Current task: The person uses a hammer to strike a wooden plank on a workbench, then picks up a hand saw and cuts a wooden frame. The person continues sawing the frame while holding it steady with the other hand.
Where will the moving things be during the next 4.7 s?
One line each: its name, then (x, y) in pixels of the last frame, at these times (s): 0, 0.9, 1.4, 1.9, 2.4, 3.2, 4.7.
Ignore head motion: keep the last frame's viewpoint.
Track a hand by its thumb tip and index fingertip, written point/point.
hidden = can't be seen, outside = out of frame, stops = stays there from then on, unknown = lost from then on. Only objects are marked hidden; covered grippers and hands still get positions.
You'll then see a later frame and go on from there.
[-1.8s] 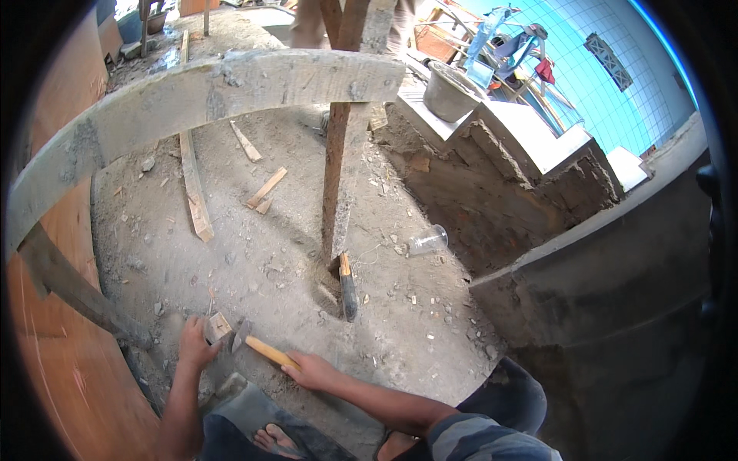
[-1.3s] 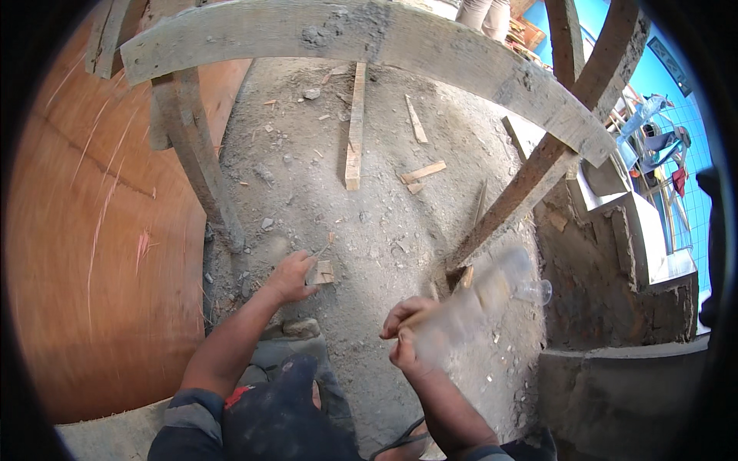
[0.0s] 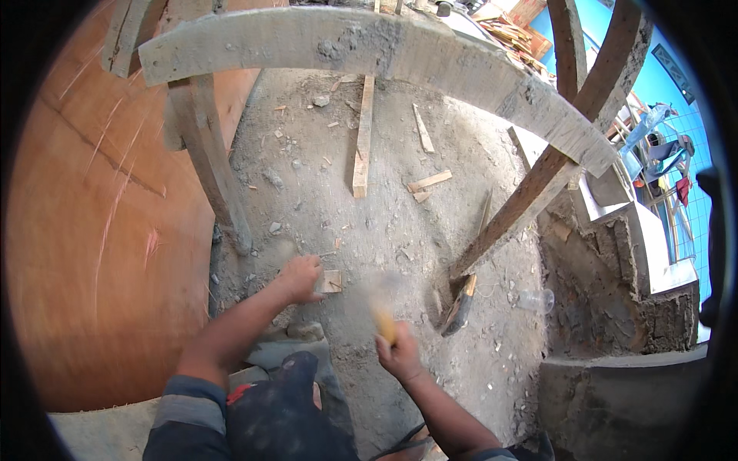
hand saw with orange and black handle: (465, 288) (465, 288) (465, 288) (465, 288) (465, 288) (465, 288) (517, 318)
wooden trestle frame: (375, 46) (375, 46) (375, 46) (375, 46) (417, 81) (462, 119) (465, 111)
left hand: (321, 298)/(317, 277) (340, 279)/(320, 263) (329, 274)/(318, 259) (213, 175)/(209, 185) (203, 161)/(220, 165) (324, 192)/(308, 174) (294, 190)/(292, 180)
right hand: (374, 334)/(388, 331) (384, 344)/(399, 338) (391, 341)/(401, 327) (520, 257)/(529, 253) (597, 59)/(640, 56) (621, 118)/(649, 118) (487, 345)/(488, 349)

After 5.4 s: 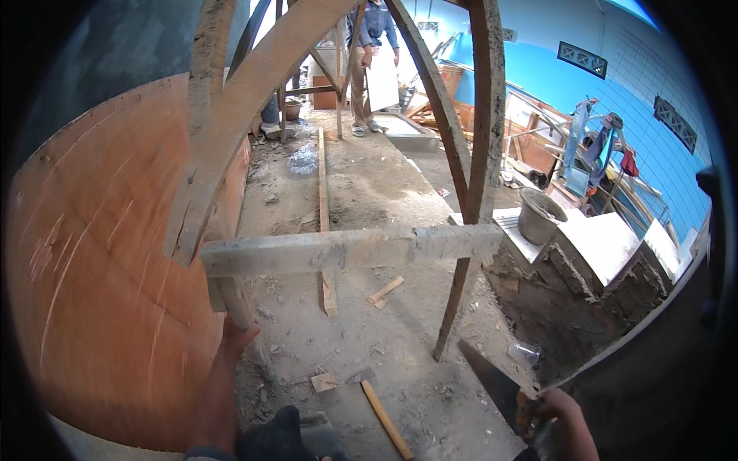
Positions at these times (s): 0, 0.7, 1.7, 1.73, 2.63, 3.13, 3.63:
hand saw with orange and black handle: (502, 390) (472, 386) (302, 422) (306, 421) (241, 457) (42, 300) (160, 286)
wooden trestle frame: (357, 248) (332, 252) (331, 254) (330, 253) (336, 252) (330, 251) (320, 250)
left hand: (255, 327)/(251, 317) (170, 285)/(159, 275) (204, 199)/(210, 196) (204, 199)/(208, 197) (194, 198)/(211, 191) (196, 199)/(213, 195) (197, 184)/(218, 190)
right hand: (534, 414)/(536, 407) (595, 401)/(587, 398) (452, 421)/(442, 395) (451, 420)/(443, 394) outside/(561, 452) outside outside/(417, 442)

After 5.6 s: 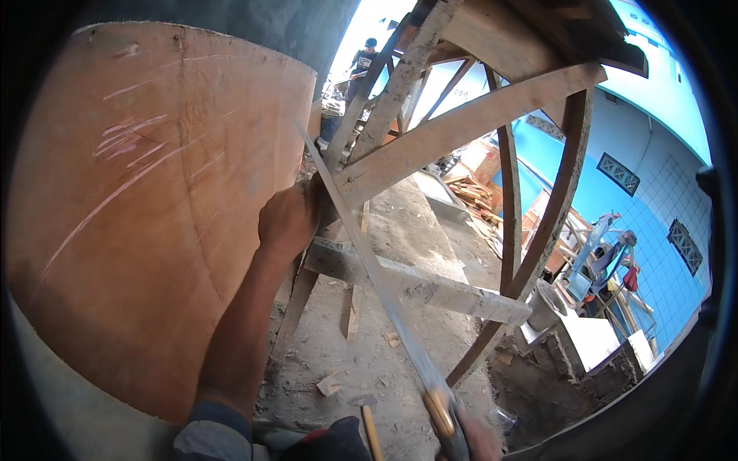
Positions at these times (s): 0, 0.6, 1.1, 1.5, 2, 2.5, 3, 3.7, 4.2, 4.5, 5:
hand saw with orange and black handle: (392, 311) (390, 288) (375, 248) (354, 223) (349, 224) (342, 215) (350, 226) (394, 295) (370, 246) (414, 324) (412, 332)
wooden trestle frame: (421, 285) (417, 284) (414, 285) (418, 286) (412, 292) (410, 301) (422, 292) stops
left hand: (319, 180)/(308, 198) (313, 176)/(311, 196) (310, 177)/(311, 195) (312, 185)/(310, 197) (275, 208)/(266, 199) (270, 198)/(262, 192) (291, 198)/(285, 202) (312, 189)/(310, 211) stops
right hand: (439, 433)/(445, 386) (439, 423)/(446, 376) (430, 384)/(435, 339) (404, 351)/(411, 289) (357, 331)/(376, 259) (356, 324)/(367, 257) (392, 365)/(410, 287) (445, 429)/(459, 367) (416, 375)/(428, 308) (448, 423)/(461, 360) (466, 454)/(480, 408)

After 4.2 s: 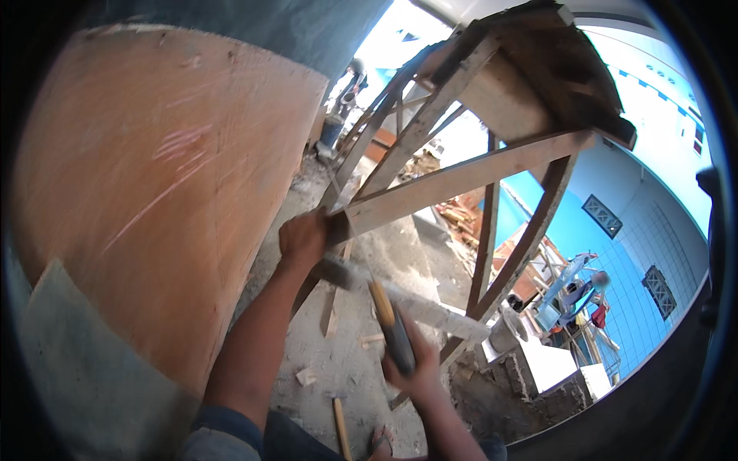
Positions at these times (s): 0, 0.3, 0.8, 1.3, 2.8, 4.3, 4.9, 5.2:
hand saw with orange and black handle: (367, 265) (394, 327) (390, 334) (399, 349) (366, 263) (367, 267) (356, 228) (399, 316)
right hand: (390, 367)/(404, 317) (412, 405)/(425, 357) (424, 434)/(437, 397) (424, 438)/(436, 404) (395, 361)/(405, 316) (387, 369)/(402, 315) (393, 330)/(400, 285) (436, 434)/(449, 390)

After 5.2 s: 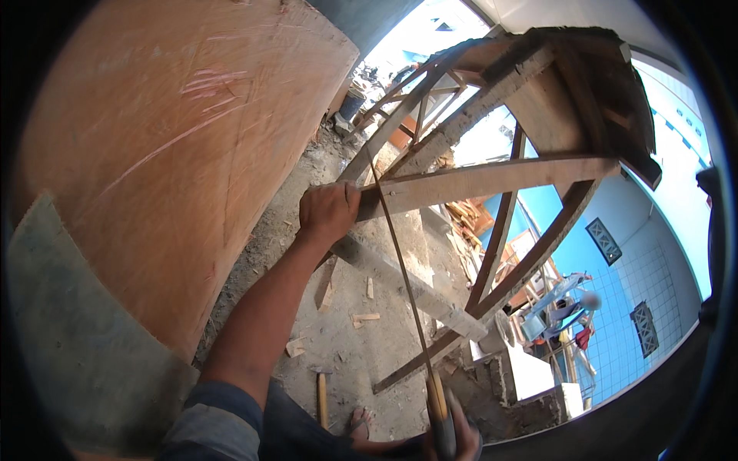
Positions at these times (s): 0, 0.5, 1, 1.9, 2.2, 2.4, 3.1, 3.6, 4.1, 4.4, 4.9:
hand saw with orange and black handle: (412, 302) (402, 261) (389, 225) (395, 240) (403, 271) (406, 303) (381, 189) (383, 199) (399, 259) (395, 281) (376, 207)
wooden trestle frame: (409, 288) (409, 288) (419, 288) (418, 290) (413, 290) (411, 288) (426, 291) (422, 291) (413, 290) stops
right hand: (430, 427)/(451, 384) (417, 373)/(438, 330) (403, 336)/(422, 294) (408, 340)/(426, 291) (417, 383)/(438, 341) (422, 409)/(442, 365) (404, 317)/(419, 278) (405, 317)/(420, 272) (412, 358)/(428, 310) (409, 391)/(428, 349) (382, 311)/(403, 264)

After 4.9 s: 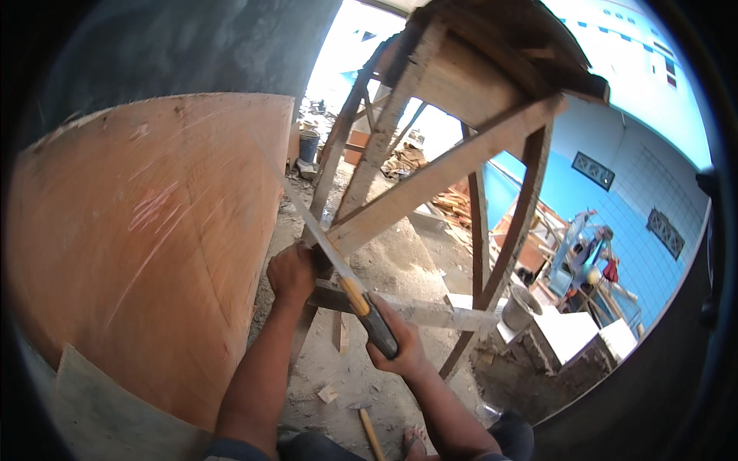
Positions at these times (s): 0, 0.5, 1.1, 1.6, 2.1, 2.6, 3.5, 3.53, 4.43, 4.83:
hand saw with orange and black handle: (332, 254) (320, 247) (330, 251) (272, 251) (273, 249) (273, 254) (279, 255) (279, 254) (274, 252) (271, 252)
left hand: (303, 245)/(301, 253) (279, 235)/(290, 240) (282, 222)/(280, 228) (260, 222)/(268, 227) (260, 216)/(276, 226) (257, 216)/(269, 224) (264, 217)/(277, 224) (263, 217)/(277, 224) (257, 217)/(271, 224) (252, 218)/(264, 226)
right hand: (374, 343)/(375, 295) (353, 344)/(362, 293) (341, 348)/(358, 296) (428, 419)/(434, 408) (421, 415)/(425, 406) stops

